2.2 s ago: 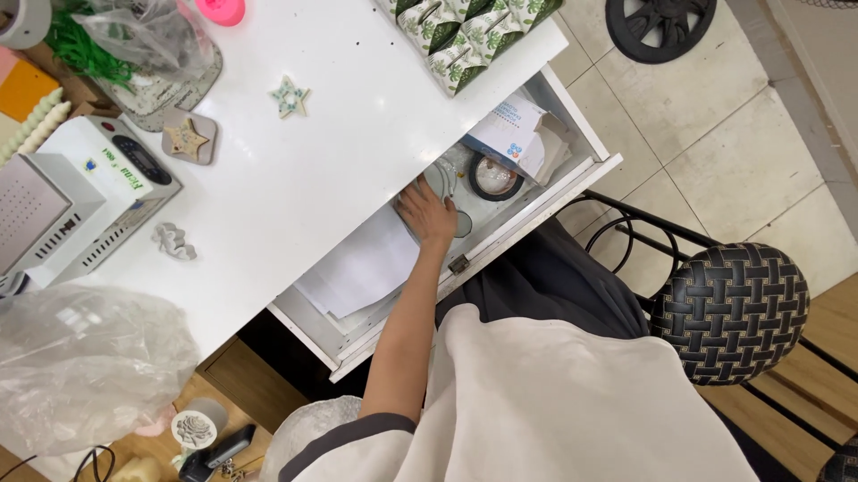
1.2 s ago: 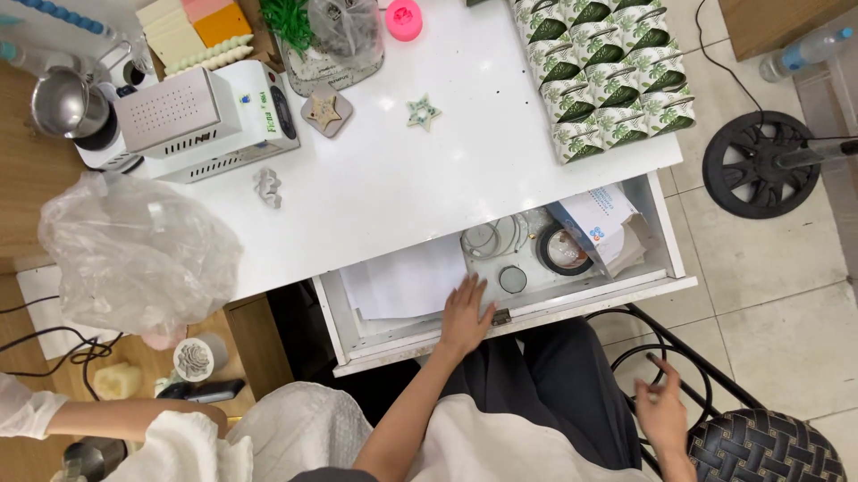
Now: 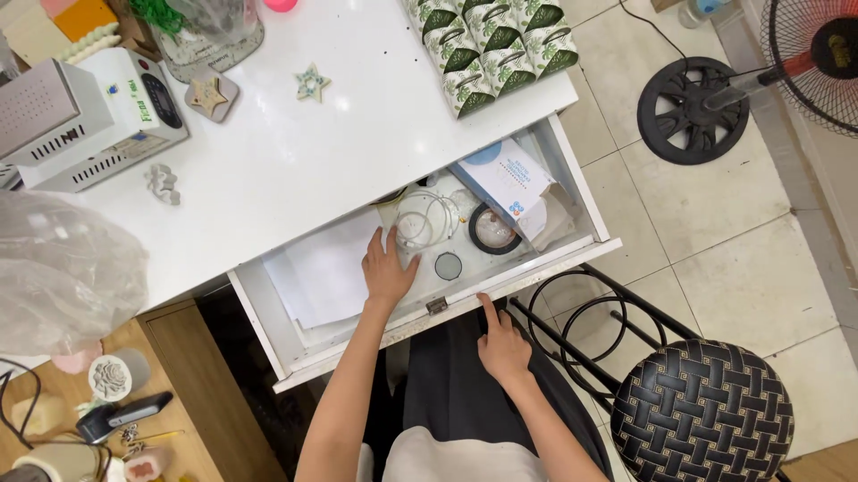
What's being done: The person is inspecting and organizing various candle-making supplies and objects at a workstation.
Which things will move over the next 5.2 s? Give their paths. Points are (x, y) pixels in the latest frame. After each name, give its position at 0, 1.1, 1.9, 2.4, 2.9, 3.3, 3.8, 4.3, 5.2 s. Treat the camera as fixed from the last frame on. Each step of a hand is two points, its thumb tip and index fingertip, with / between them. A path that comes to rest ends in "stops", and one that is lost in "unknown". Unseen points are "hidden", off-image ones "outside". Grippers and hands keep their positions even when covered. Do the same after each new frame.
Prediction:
yellow packing tape roll: (390, 195) (422, 252) outside hidden outside hidden hidden hidden hidden
left hand: (416, 259)/(392, 224) (423, 255)/(427, 251) (331, 127)/(281, 45) unknown

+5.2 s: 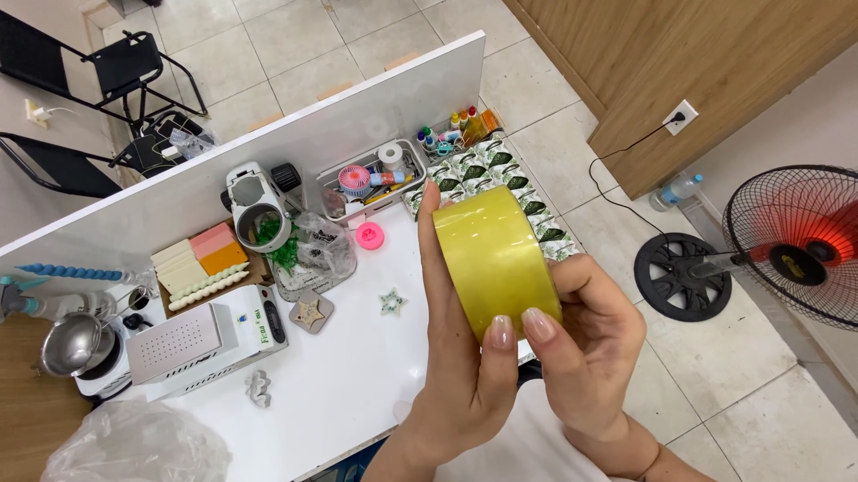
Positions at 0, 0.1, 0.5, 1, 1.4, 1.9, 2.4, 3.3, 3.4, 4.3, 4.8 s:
left hand: (500, 305)/(467, 212) (500, 301)/(484, 220) (517, 313)/(504, 241) (541, 347)/(531, 302) (504, 330)/(501, 298) (498, 351)/(447, 297) (527, 339)/(420, 206) (528, 347)/(432, 225) (505, 366)/(421, 194) (496, 296)/(457, 196) (515, 335)/(446, 203)
right hand: (536, 311)/(539, 302) (537, 309)/(540, 299) (540, 310)/(547, 305) (553, 312)/(553, 318) (560, 316)/(564, 278) (561, 306)/(530, 290) (555, 307)/(538, 293) (547, 324)/(542, 289) (539, 321)/(541, 291) (530, 310)/(542, 289) (533, 318)/(544, 301)

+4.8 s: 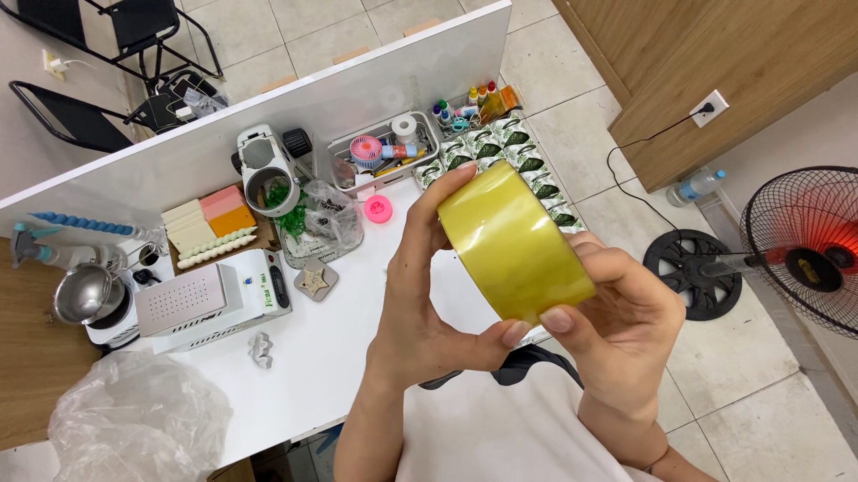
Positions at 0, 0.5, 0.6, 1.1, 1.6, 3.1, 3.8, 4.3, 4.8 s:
yellow packing tape roll: (516, 246) (528, 256) (541, 273) (548, 277) (512, 255) (501, 248) (518, 245) (520, 252) (528, 254)
left hand: (525, 323)/(463, 182) (539, 336)/(478, 189) (535, 337)/(497, 198) (527, 291)/(518, 206) (450, 237)/(494, 201) (446, 257)/(456, 207) (522, 301)/(460, 196) (545, 330)/(448, 213) (541, 322)/(452, 243)
right hand: (545, 307)/(557, 290) (553, 306)/(562, 281) (558, 307)/(556, 298) (633, 292)/(547, 274) (553, 311)/(546, 283) (535, 299)/(544, 282) (544, 293)/(549, 280) (540, 314)/(548, 279) (538, 327)/(554, 282)

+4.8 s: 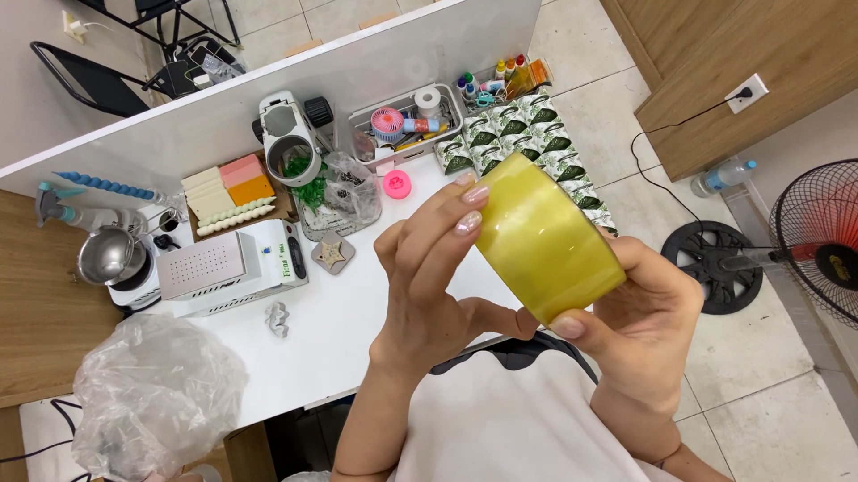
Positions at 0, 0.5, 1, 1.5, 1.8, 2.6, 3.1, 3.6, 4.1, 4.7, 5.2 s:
yellow packing tape roll: (548, 238) (538, 241) (526, 237) (507, 224) (512, 227) (525, 231) (523, 239) (541, 234) (532, 234) (555, 250) (552, 254)
left hand: (558, 310)/(471, 224) (521, 273)/(513, 266) (532, 280)/(458, 200) (538, 307)/(455, 161) (542, 312)/(450, 180) (534, 284)/(495, 239) (515, 256)/(531, 285) (516, 334)/(456, 162) (552, 317)/(476, 179) (560, 334)/(501, 189) (550, 312)/(513, 192)
right hand: (555, 315)/(572, 269) (541, 321)/(568, 280) (530, 324)/(561, 285) (558, 285)/(558, 260) (553, 282)/(560, 264) (570, 287)/(568, 264) (568, 303)/(567, 269) (571, 288)/(580, 266) (560, 289)/(576, 267) (580, 289)/(578, 272) (598, 278)/(577, 241)

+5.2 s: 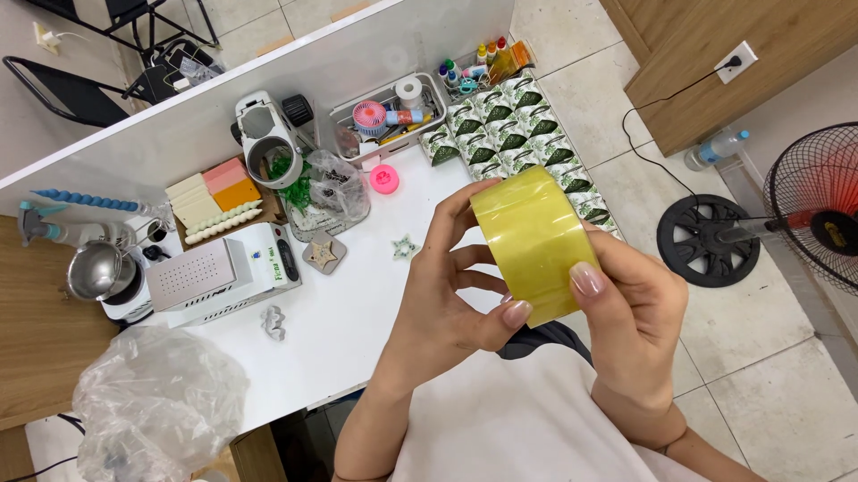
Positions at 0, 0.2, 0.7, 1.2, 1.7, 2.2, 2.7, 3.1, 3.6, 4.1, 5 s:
yellow packing tape roll: (535, 246) (539, 253) (527, 244) (496, 235) (505, 240) (506, 230) (490, 235) (484, 234) (503, 236) (525, 243) (544, 245)
left hand: (533, 308)/(493, 184) (524, 302)/(498, 193) (484, 248)/(496, 205) (417, 204)/(530, 259) (429, 206)/(517, 250) (425, 212)/(532, 240) (411, 209)/(521, 220) (445, 276)/(442, 181) (533, 323)/(435, 180) (541, 335)/(441, 207) (555, 336)/(451, 195)
right hand: (582, 270)/(561, 232) (563, 288)/(552, 242) (528, 296)/(514, 255) (508, 290)/(513, 265) (529, 271)/(530, 242) (523, 268)/(532, 212) (519, 270)/(527, 246) (537, 294)/(537, 267) (546, 307)/(547, 267) (556, 320)/(561, 269) (559, 291)/(552, 264)

